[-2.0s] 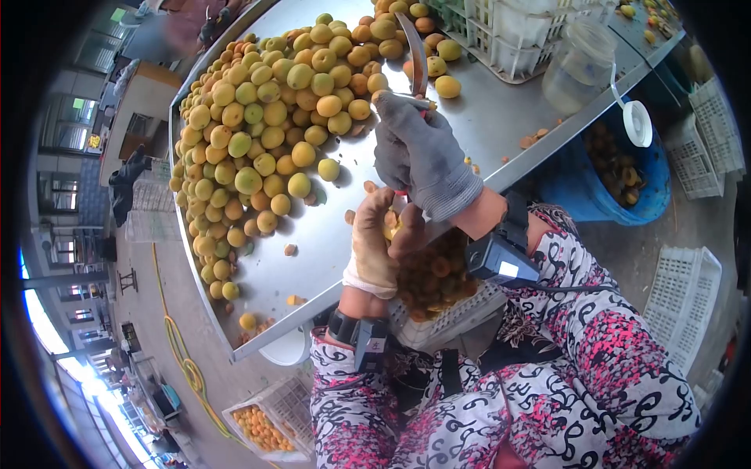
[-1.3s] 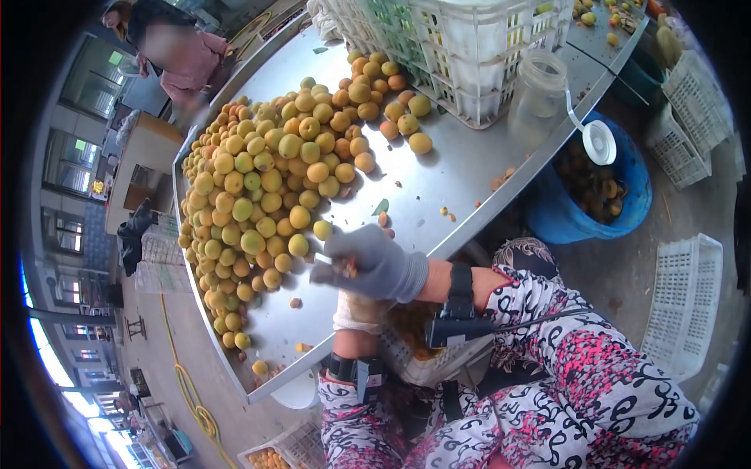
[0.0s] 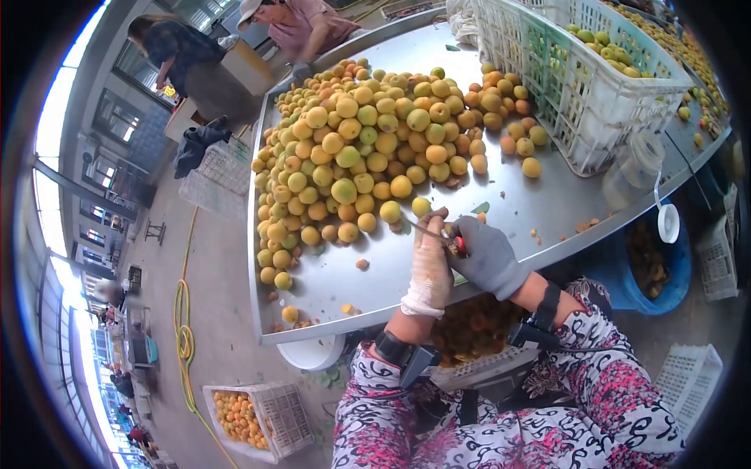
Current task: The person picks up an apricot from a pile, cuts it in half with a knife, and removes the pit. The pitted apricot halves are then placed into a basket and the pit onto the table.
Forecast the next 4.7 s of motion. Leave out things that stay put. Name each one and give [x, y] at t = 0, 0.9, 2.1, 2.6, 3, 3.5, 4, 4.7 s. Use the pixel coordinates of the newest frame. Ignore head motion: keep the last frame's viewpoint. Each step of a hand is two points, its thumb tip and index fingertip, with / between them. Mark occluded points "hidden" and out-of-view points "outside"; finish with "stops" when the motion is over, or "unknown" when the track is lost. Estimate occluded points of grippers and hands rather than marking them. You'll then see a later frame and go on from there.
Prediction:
curved knife with red handle: [451, 240] [477, 197] [478, 201] [481, 202] [468, 229] [459, 232] [456, 223] [454, 236]
yellow-green apricot: [391, 211] [391, 210] [447, 213] [434, 219] [429, 217] [427, 213] [429, 208] [424, 201]
left hand: [437, 221]/[444, 211] [390, 219]/[386, 193] [446, 221]/[445, 191] [438, 227]/[440, 200] [430, 225]/[437, 194] [430, 216]/[432, 189] [432, 208]/[436, 193] [423, 195]/[444, 187]
right hand: [449, 249]/[456, 232] [468, 206]/[471, 217] [470, 204]/[467, 218] [472, 208]/[469, 218] [460, 238]/[460, 239] [451, 239]/[457, 243] [448, 229]/[450, 225] [444, 240]/[447, 228]

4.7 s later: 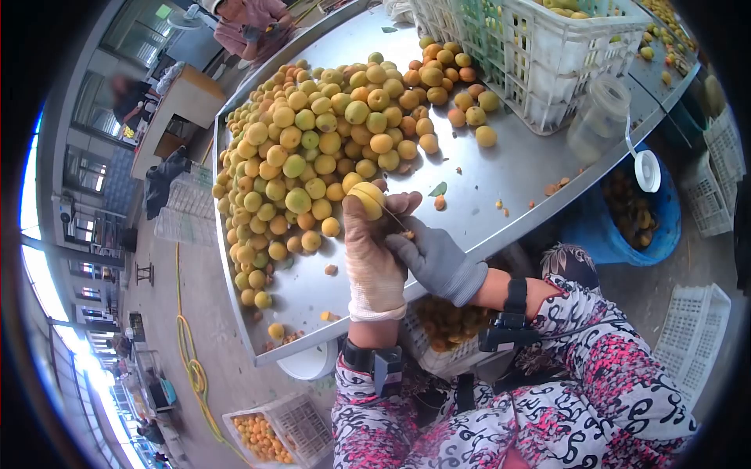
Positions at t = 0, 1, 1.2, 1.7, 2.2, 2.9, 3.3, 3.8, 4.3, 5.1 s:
curved knife with red handle: [404, 230] [405, 220] [401, 229] [402, 231] [425, 202] [431, 187] [442, 171] [441, 170] [434, 181] [491, 129]
yellow-green apricot: [365, 200] [377, 201] [375, 210] [377, 214] [349, 225] [406, 217] [429, 201] [439, 205] [413, 215] [436, 236]
left hand: [354, 199]/[380, 183] [352, 199]/[374, 188] [354, 199]/[379, 197] [353, 206]/[378, 195] [344, 220]/[342, 207] [419, 211]/[401, 196] [364, 203]/[391, 198] [351, 208]/[394, 201] [389, 214]/[415, 210] [418, 204]/[441, 210]
right hand: [391, 237]/[396, 223] [396, 231]/[402, 210] [393, 241]/[397, 218] [394, 244]/[397, 237] [410, 216]/[418, 231] [408, 195]/[404, 195] [433, 168]/[425, 202] [442, 166]/[432, 202] [416, 197]/[413, 203] [463, 123]/[457, 147]

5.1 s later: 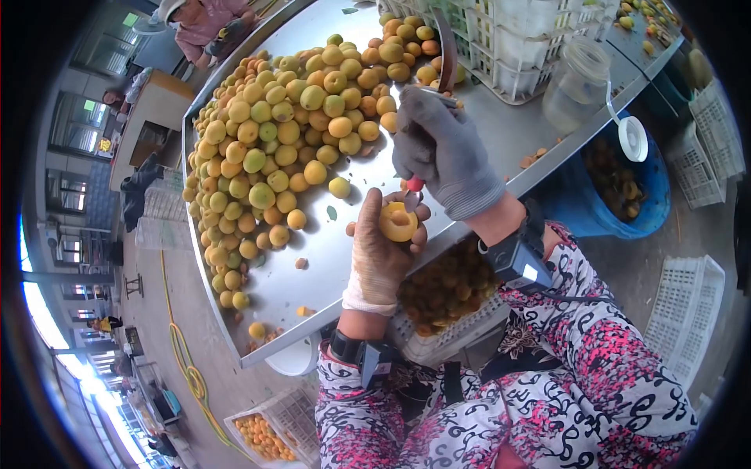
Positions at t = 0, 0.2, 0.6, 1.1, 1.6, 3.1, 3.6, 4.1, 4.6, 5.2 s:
curved knife with red handle: [442, 96] [433, 115] [431, 127] [442, 102] [431, 111] [411, 128] [361, 237] [366, 215] [381, 166] [395, 151]
yellow-green apricot: [398, 222] [402, 223] [399, 230] [402, 230] [405, 238] [399, 228] [393, 233] [387, 239] [381, 245] hidden
left hand: [375, 189]/[402, 193] [380, 192]/[401, 191] [398, 208]/[400, 205] [419, 215]/[406, 195] [389, 200]/[410, 212] [398, 207]/[407, 200] [393, 209]/[399, 210] [338, 190]/[364, 189] [366, 219]/[390, 219] [351, 230]/[330, 208]
right hand: [408, 93]/[404, 121] [386, 117]/[387, 137] [384, 129]/[374, 131] [399, 93]/[415, 131] [402, 106]/[409, 144] [358, 148]/[357, 155] [330, 251]/[348, 233] [369, 222]/[369, 202] [368, 183]/[374, 176] [383, 171]/[392, 165]

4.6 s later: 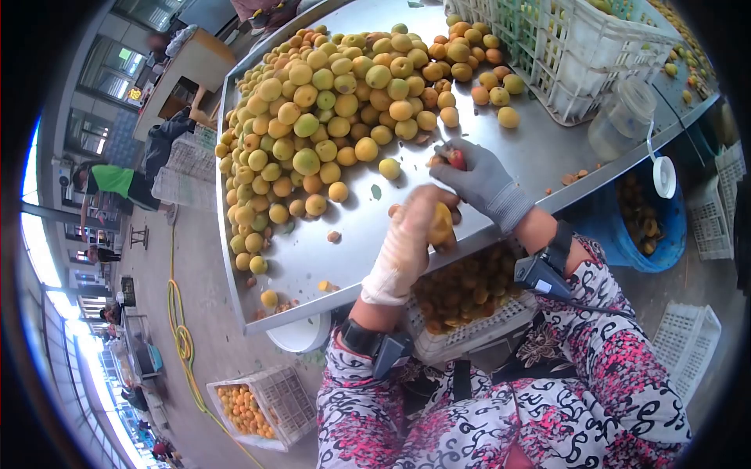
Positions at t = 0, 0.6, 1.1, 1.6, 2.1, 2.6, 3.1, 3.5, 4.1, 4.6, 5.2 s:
curved knife with red handle: [448, 152] [461, 142] [476, 133] [466, 147] [448, 163] [441, 163] [449, 158] [434, 180] [444, 167] [437, 173] [435, 154]
orange-yellow apricot: [269, 299] [269, 299] [269, 299] [269, 299] [267, 288] [412, 187] [417, 179] [387, 178] [389, 179] [413, 195] [408, 188]
bunch of apricot pits and scraps: hidden [429, 201] [388, 234] [347, 267] [326, 280] stops
left hand: [435, 196]/[452, 202] [398, 211]/[380, 186] [462, 203]/[459, 178] [352, 266]/[352, 256] [279, 286]/[264, 284] [427, 202]/[406, 164] [404, 181]/[422, 169] [384, 190]/[391, 155] [381, 191]/[395, 156] [408, 195]/[428, 178] [417, 191]/[394, 158]
right hand: [434, 165]/[437, 161] [449, 157]/[453, 155] [462, 149]/[462, 145] [453, 162]/[453, 160] [433, 172]/[434, 181] [425, 175]/[422, 191] [431, 171]/[423, 166] [424, 192]/[431, 193] [432, 174]/[429, 192] [426, 178]/[424, 184] [426, 166]/[443, 165]

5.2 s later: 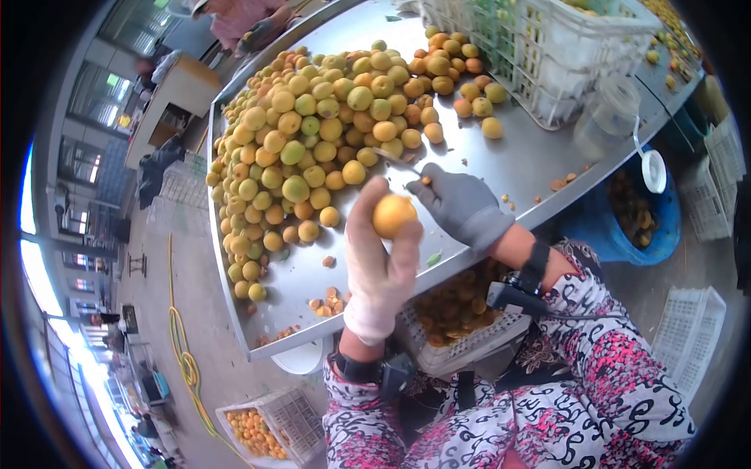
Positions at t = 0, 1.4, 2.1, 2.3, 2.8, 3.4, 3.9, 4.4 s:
curved knife with red handle: [420, 176] [412, 203] [407, 211] [406, 210] [403, 213] [428, 184] [431, 177] [450, 159]
orange-yellow apricot: [394, 217] [355, 191] [353, 209] [366, 199] [378, 202] [372, 216] [408, 216] [399, 222]
left hand: [403, 219]/[378, 187] [373, 197]/[367, 171] [373, 205]/[369, 184] [353, 197]/[378, 186] [357, 190]/[382, 184] [387, 209]/[370, 188] [370, 197]/[398, 189] [375, 201]/[403, 197]
right hand: [412, 189]/[428, 186] [401, 217]/[412, 214] [393, 228]/[406, 224] [393, 224]/[401, 208] [392, 226]/[401, 203] [412, 198]/[412, 217] [415, 188]/[410, 197] [425, 181]/[429, 200]

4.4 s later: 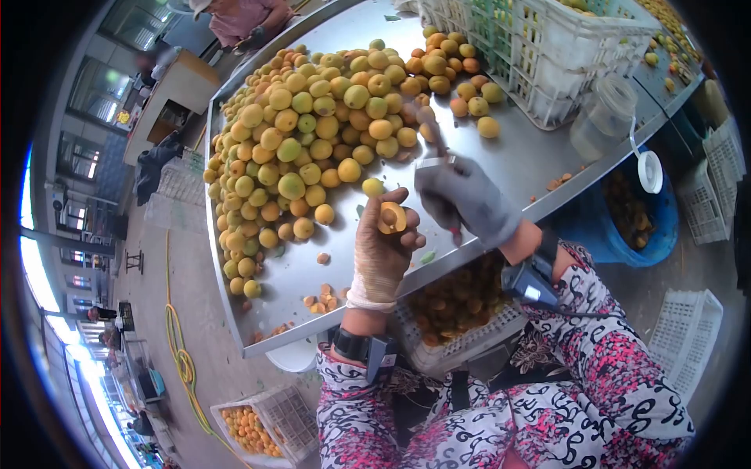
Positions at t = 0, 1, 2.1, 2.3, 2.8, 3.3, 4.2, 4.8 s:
curved knife with red handle: [444, 156] [486, 124] [407, 186] [436, 156] [517, 113] [557, 103] [532, 119] [496, 131]
orange-yellow apricot: [392, 218] [440, 225] [366, 232] hidden hidden hidden hidden hidden
left hand: [369, 198]/[397, 194] [430, 195]/[445, 212] [357, 215]/[372, 210] [398, 244]/[412, 240] [480, 318]/[487, 286] [611, 321]/[632, 287] [442, 105]/[423, 89] [402, 149]/[387, 149]
right hand: [418, 177]/[422, 196] [460, 117]/[465, 146] [402, 205]/[407, 186] [413, 172]/[418, 162] [492, 112]/[490, 119] [539, 98]/[525, 104] [508, 116]/[501, 122] [475, 132]/[470, 140]

